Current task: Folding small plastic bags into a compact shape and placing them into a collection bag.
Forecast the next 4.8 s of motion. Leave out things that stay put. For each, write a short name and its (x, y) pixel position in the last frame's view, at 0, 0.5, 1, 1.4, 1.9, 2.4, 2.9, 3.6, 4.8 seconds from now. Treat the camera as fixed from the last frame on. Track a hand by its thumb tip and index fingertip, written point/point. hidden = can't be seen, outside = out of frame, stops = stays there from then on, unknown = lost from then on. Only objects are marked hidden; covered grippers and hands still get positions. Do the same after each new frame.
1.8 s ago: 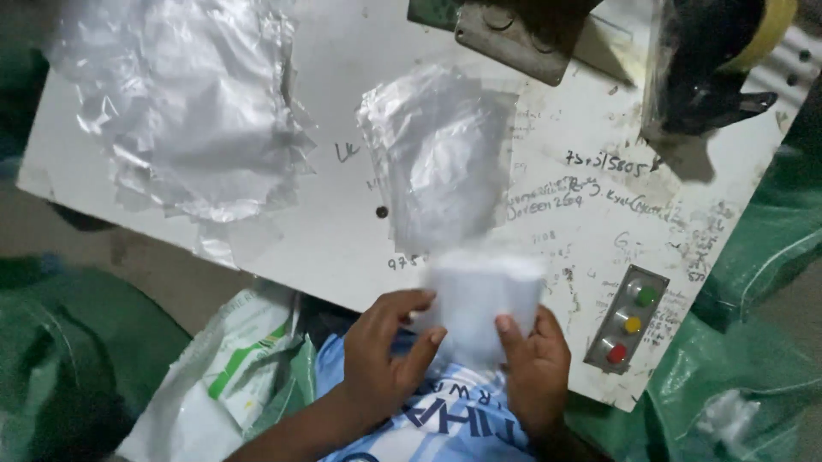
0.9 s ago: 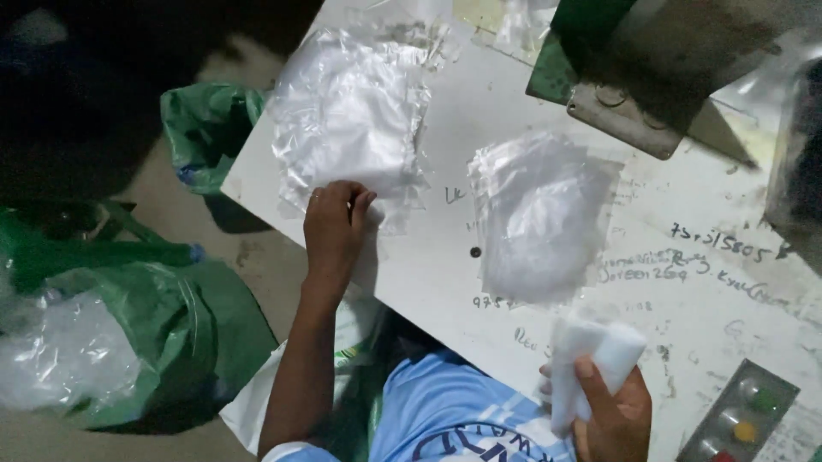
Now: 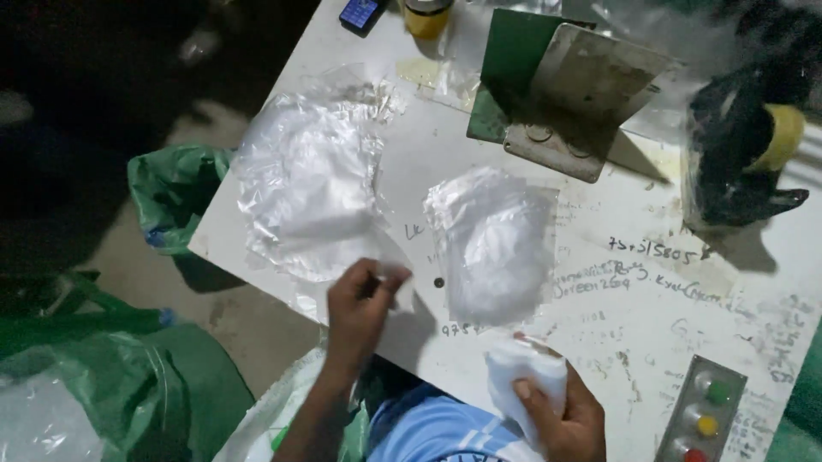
stack of small clear plastic bags: (527, 380) (544, 372) (508, 379) (527, 385) (540, 333) (547, 369) (546, 357) (538, 377) (589, 298)
single clear plastic bag: (375, 257) (477, 345) (497, 366) (525, 378) (541, 329) (548, 362) (550, 352) (538, 377) (589, 298)
left hand: (412, 278)/(399, 283) (478, 314)/(471, 320) (497, 319)/(488, 340) (521, 333)/(504, 343) (548, 365)/(548, 356) (541, 338)/(559, 311) (544, 337)/(540, 329) (523, 357)/(526, 351) (596, 343)/(590, 340)
right hand: (520, 379)/(525, 351) (532, 364)/(537, 344) (508, 382)/(513, 345) (546, 347)/(538, 321) (589, 352)/(585, 337) (567, 357)/(583, 326) (533, 409)/(540, 369) (555, 373)/(557, 363) (782, 224)/(780, 240)

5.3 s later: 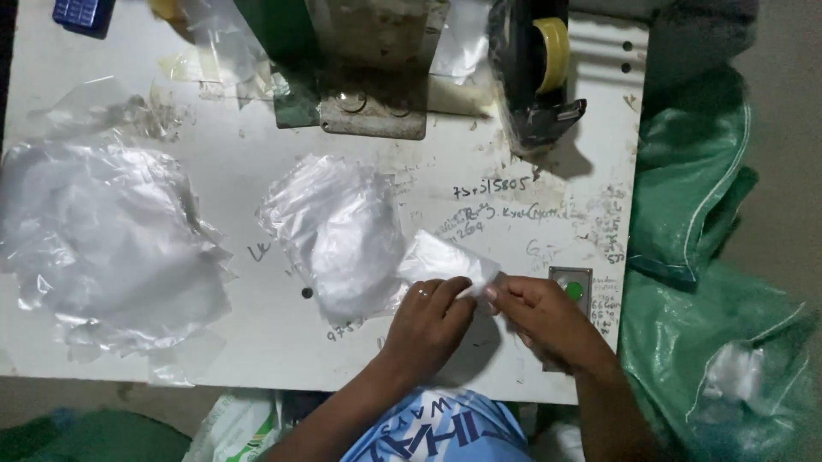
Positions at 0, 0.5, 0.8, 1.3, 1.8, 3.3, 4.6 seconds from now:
stack of small clear plastic bags: (448, 267) (565, 247) (534, 243) stops
stack of small clear plastic bags: (334, 235) (334, 235) (334, 227) (396, 278) (411, 375) (407, 350) (409, 330)
single clear plastic bag: (448, 267) (565, 247) (534, 243) stops
single clear plastic bag: hidden hidden hidden hidden hidden (286, 305) (403, 320)
left hand: (470, 302)/(468, 304) (380, 291)/(378, 286) (303, 237)/(259, 226) (353, 311)/(343, 299) (378, 379)/(353, 416) (326, 322)/(309, 329) (435, 352)/(431, 342)
right hand: (489, 294)/(497, 318) (525, 282)/(546, 256) (399, 328)/(404, 278) (418, 337)/(462, 231) (424, 422)/(416, 349) (395, 355)/(402, 320) (440, 329)/(426, 336)

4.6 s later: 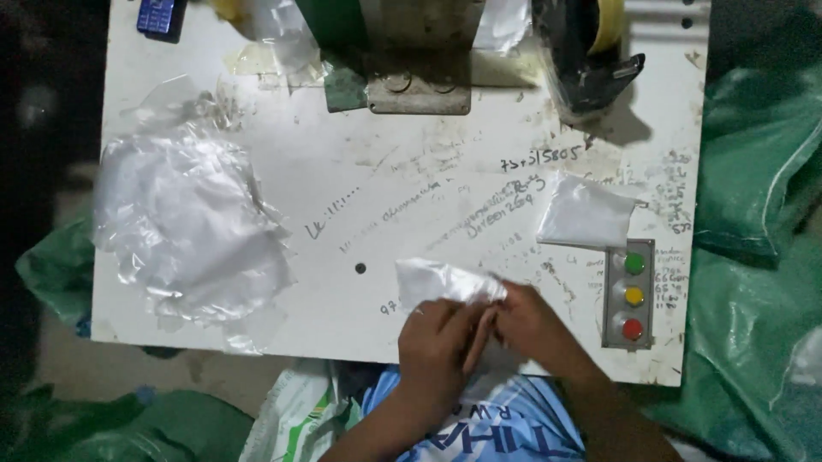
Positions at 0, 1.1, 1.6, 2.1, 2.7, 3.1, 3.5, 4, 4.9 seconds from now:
stack of small clear plastic bags: (586, 214) (586, 214) (586, 214) (586, 214) (586, 214) (586, 214) (586, 214) (586, 214) outside
stack of small clear plastic bags: (456, 302) (446, 299) (455, 322) (462, 327) (419, 269) (431, 260) (455, 255) (510, 309) outside
single clear plastic bag: (586, 214) (586, 214) (586, 214) (586, 214) (586, 214) (586, 214) (586, 214) (586, 214) outside
single clear plastic bag: (450, 290) (449, 292) (455, 322) (462, 327) (419, 269) (431, 260) (455, 255) (510, 309) outside
left hand: (483, 317)/(480, 308) (436, 270)/(437, 259) (445, 297)/(439, 286) (449, 305)/(444, 304) (425, 299)/(421, 307) (443, 297)/(439, 299) (475, 297)/(476, 297) (474, 282)/(469, 276) (481, 290)/(473, 282)
right hand: (487, 299)/(473, 307) (464, 334)/(464, 291) (464, 304)/(467, 282) (475, 290)/(476, 271) (641, 25)/(671, 72) (638, 103)/(638, 116) (512, 261)/(514, 278) (507, 297)/(507, 284) outside

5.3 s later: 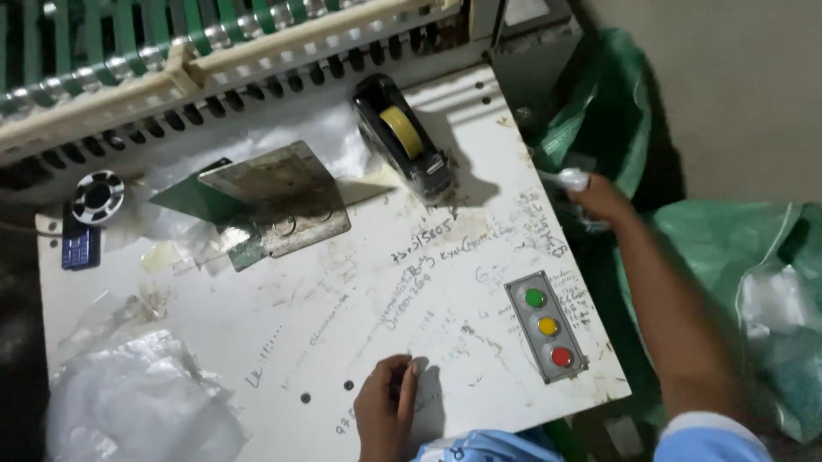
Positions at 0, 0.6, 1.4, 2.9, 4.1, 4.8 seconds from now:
stack of small clear plastic bags: hidden hidden hidden (274, 141) (314, 137) (355, 363)
stack of small clear plastic bags: hidden hidden hidden (119, 209) (29, 224) (270, 363)
green woven sack: (597, 128) (604, 160) (582, 164) stops
left hand: (414, 369)/(410, 361) (414, 364)/(409, 356) (391, 381)/(382, 350) (393, 371)/(386, 340) (91, 239)/(86, 241) (369, 362)/(335, 306)
right hand: (567, 188)/(567, 181) (644, 180)/(653, 171) outside unknown

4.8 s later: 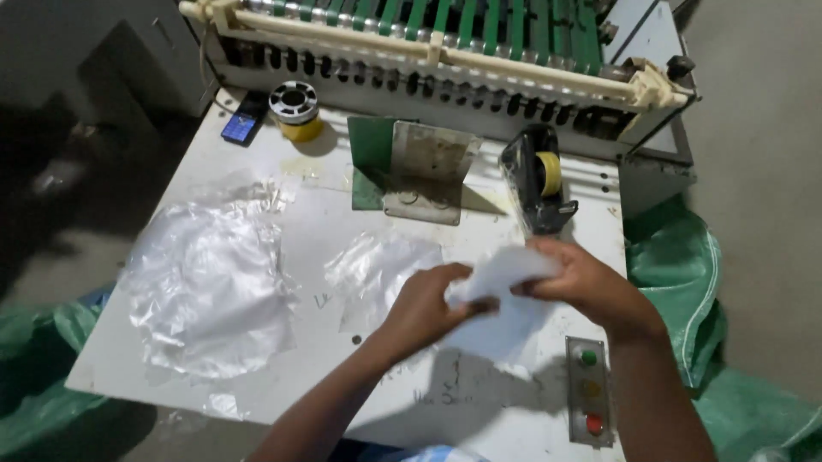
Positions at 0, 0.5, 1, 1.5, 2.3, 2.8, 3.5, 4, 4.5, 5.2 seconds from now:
stack of small clear plastic bags: (503, 302) (464, 395) (419, 395) (429, 389) (479, 353) (483, 360) (412, 389) (428, 373) (443, 359) (506, 350)
single clear plastic bag: hidden hidden hidden hidden hidden (239, 311) (385, 378) (405, 372) (435, 362) (502, 355)
left hand: (497, 313)/(465, 265) (432, 409)/(426, 400) (408, 404)/(395, 390) (414, 396)/(422, 372) (313, 379)/(336, 374) (245, 323)/(244, 337) (387, 382)/(378, 381) (414, 363)/(412, 377) (496, 380)/(482, 393) (500, 390)/(498, 357)
right hand: (513, 286)/(506, 261) (478, 412)/(474, 384) (443, 424)/(438, 416) (439, 415)/(439, 389) (479, 365)/(483, 363) (478, 364)/(483, 361) (414, 393)/(413, 369) (428, 403)/(414, 385) (481, 407)/(475, 405) (510, 369)/(521, 351)

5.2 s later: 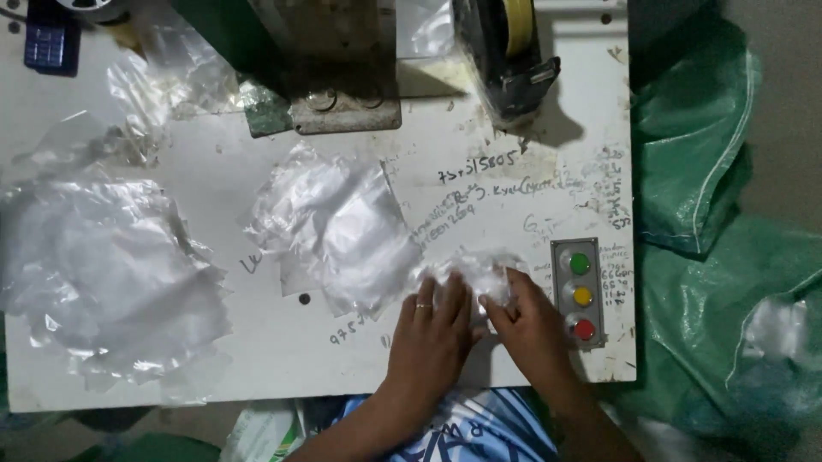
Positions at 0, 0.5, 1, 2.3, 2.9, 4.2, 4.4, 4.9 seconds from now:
stack of small clear plastic bags: (473, 290) (470, 302) (470, 315) (439, 274) (448, 271) (447, 201) stops
stack of small clear plastic bags: (334, 231) (334, 231) (334, 231) (334, 231) (334, 231) (328, 229) (346, 221) (422, 378)
single clear plastic bag: (473, 285) (475, 293) (470, 308) (439, 274) (448, 271) (447, 201) stops
left hand: (474, 325)/(467, 292) (468, 284)/(469, 259) (455, 310)/(464, 304) (449, 318)/(442, 331) (462, 302)/(451, 313) (299, 249)/(248, 252) (331, 230)/(269, 224) (375, 428)/(395, 404)
right hand: (483, 301)/(496, 273) (463, 372)/(457, 338) (479, 361)/(489, 314) (550, 103)/(563, 102) (549, 104)/(558, 134) (414, 300)/(417, 254) (369, 330)/(368, 276) (457, 382)/(454, 369)

